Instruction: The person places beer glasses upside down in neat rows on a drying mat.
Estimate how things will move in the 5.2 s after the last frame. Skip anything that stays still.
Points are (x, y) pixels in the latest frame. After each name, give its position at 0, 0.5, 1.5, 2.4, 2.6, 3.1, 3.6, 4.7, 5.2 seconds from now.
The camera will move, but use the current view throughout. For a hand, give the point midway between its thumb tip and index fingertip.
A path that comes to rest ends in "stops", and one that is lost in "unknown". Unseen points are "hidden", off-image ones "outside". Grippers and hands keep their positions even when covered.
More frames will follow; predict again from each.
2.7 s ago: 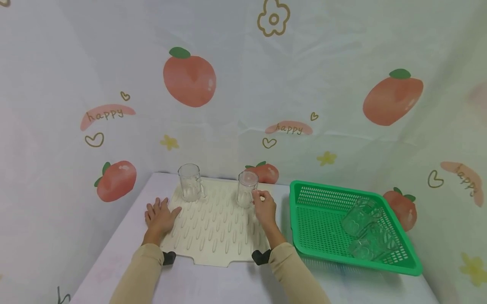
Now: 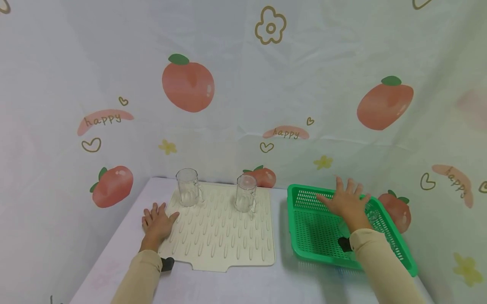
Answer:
clear glass beer mug: (350, 223) (350, 223) (353, 220) (343, 215) (340, 212) (329, 203) (315, 193) (273, 194) (254, 203)
right hand: (328, 189) (346, 201) (350, 208) (336, 206) (334, 203) (327, 195) (318, 186) (285, 189) (265, 200)

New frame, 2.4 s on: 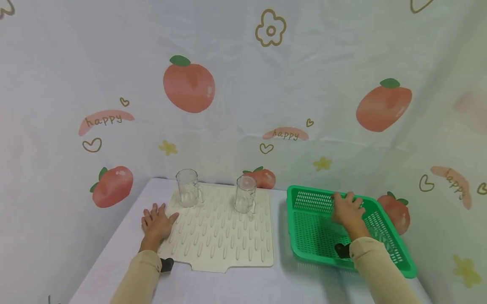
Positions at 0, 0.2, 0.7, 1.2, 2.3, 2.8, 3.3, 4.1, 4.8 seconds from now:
clear glass beer mug: (342, 215) (339, 213) (328, 203) (314, 193) (273, 193) (254, 202) (234, 211) (216, 222) (205, 226)
right hand: (336, 207) (333, 204) (326, 196) (317, 187) (284, 190) (265, 200) (245, 208) (227, 220) (215, 223)

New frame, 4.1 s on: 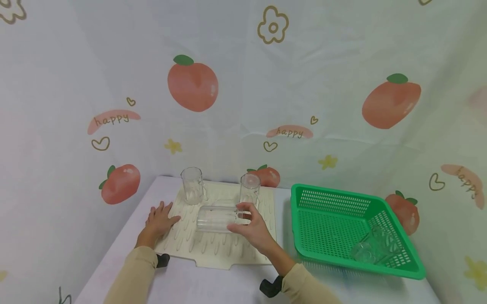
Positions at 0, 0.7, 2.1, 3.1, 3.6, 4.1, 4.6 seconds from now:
clear glass beer mug: (218, 219) (208, 223) (198, 223) stops
left hand: (170, 211) (168, 209) (186, 215) (186, 215) (190, 215) (191, 211) (168, 206)
right hand: (230, 218) (218, 220) (209, 219) (202, 227) (201, 231) stops

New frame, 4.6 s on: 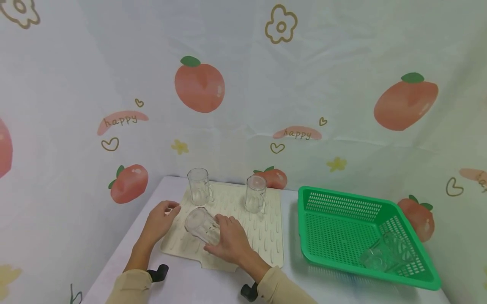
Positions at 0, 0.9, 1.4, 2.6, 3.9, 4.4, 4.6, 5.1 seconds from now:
clear glass beer mug: (203, 226) (206, 220) (202, 218) (190, 217) stops
left hand: (175, 207) (165, 210) (169, 213) (171, 213) unknown
right hand: (207, 233) (201, 226) (196, 224) (189, 222) (193, 220) (200, 212) (204, 211) (224, 205)

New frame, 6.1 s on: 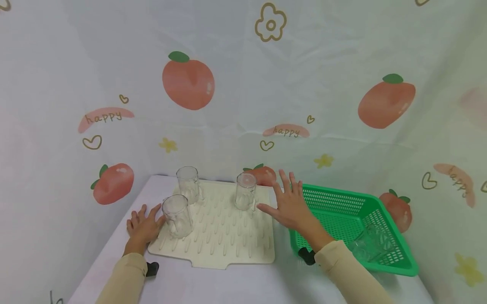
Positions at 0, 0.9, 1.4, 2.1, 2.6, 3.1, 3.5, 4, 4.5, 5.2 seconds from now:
clear glass beer mug: (369, 244) (369, 244) (369, 244) (369, 244) (369, 244) (366, 241) (363, 236) (357, 212) (342, 202) (308, 198)
right hand: (263, 192) (316, 199) (344, 208) (361, 227) (362, 233) (360, 233) (361, 227) (364, 206) (359, 197) (321, 195)

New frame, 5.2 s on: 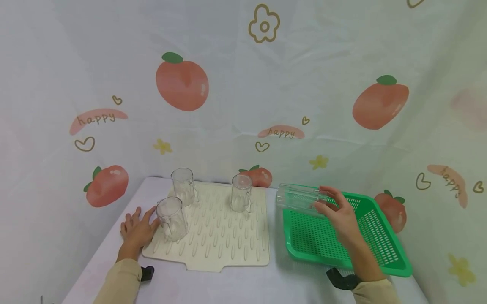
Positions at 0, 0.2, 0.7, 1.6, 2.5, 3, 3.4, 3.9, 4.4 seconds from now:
clear glass beer mug: (301, 200) (290, 201) (264, 205) (248, 215) (241, 217) (236, 220) stops
left hand: (152, 216) (152, 216) (152, 216) (132, 192) (213, 204) (226, 220) stops
right hand: (316, 196) (305, 197) (279, 203) (262, 211) (255, 214) (250, 215) stops

